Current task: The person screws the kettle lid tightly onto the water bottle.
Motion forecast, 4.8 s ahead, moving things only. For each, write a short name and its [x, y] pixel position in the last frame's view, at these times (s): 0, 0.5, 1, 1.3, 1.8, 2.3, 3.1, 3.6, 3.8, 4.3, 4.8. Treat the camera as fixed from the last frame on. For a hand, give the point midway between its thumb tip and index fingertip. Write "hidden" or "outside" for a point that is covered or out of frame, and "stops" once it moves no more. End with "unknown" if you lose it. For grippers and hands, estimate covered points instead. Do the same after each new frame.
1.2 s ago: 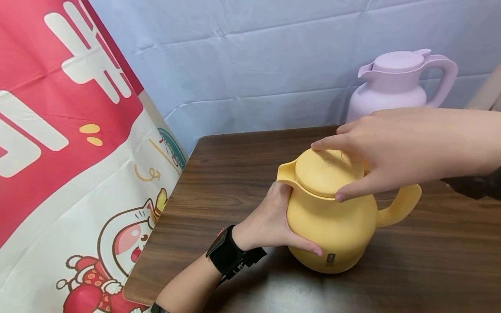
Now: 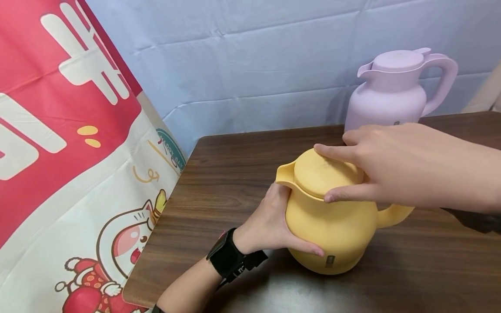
yellow thermos kettle: [330, 225] [330, 225] [330, 225] [329, 224] [320, 198] [305, 164] [290, 140] [286, 130] [286, 127] [285, 123] [285, 120]
yellow kettle lid: [327, 171] [329, 171] [329, 172] [329, 172] [319, 147] [302, 119] [287, 98] [283, 89] [283, 86] [283, 83] [282, 80]
left hand: [326, 213] [325, 213] [313, 230] [321, 246] [315, 219] [303, 182] [292, 154] [288, 142] [288, 139] unknown
right hand: [327, 177] [337, 198] [345, 246] [344, 255] [334, 223] [319, 182] [305, 154] [300, 142] [301, 138] [301, 132] [302, 130]

